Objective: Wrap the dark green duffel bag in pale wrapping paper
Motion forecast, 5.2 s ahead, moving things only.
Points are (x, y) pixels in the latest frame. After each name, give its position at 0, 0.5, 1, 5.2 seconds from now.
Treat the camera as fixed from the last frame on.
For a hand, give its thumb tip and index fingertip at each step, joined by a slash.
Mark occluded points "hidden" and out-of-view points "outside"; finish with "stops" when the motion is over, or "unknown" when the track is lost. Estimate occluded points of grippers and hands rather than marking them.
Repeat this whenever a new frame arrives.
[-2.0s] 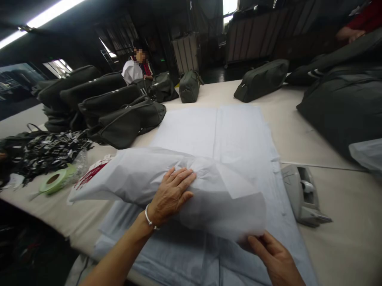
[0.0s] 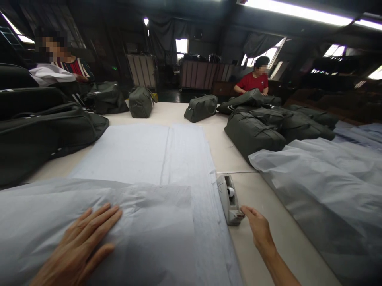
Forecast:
pale wrapping paper around a duffel bag: (87, 234) (67, 246) (63, 240) outside
small piece of clear tape: (240, 210) (199, 207) (129, 202) hidden
left hand: (111, 245)/(119, 214) (115, 250)/(121, 216) (116, 247)/(119, 218) outside

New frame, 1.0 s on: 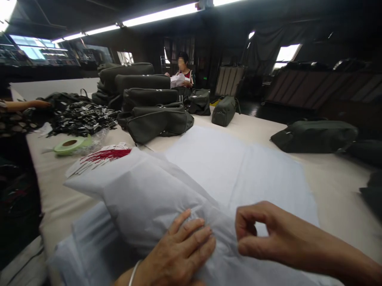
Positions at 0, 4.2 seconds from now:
pale wrapping paper around a duffel bag: (170, 222) (126, 176)
left hand: outside/(215, 244) (108, 189)/(119, 180)
right hand: (235, 241)/(241, 238) (145, 158)/(147, 161)

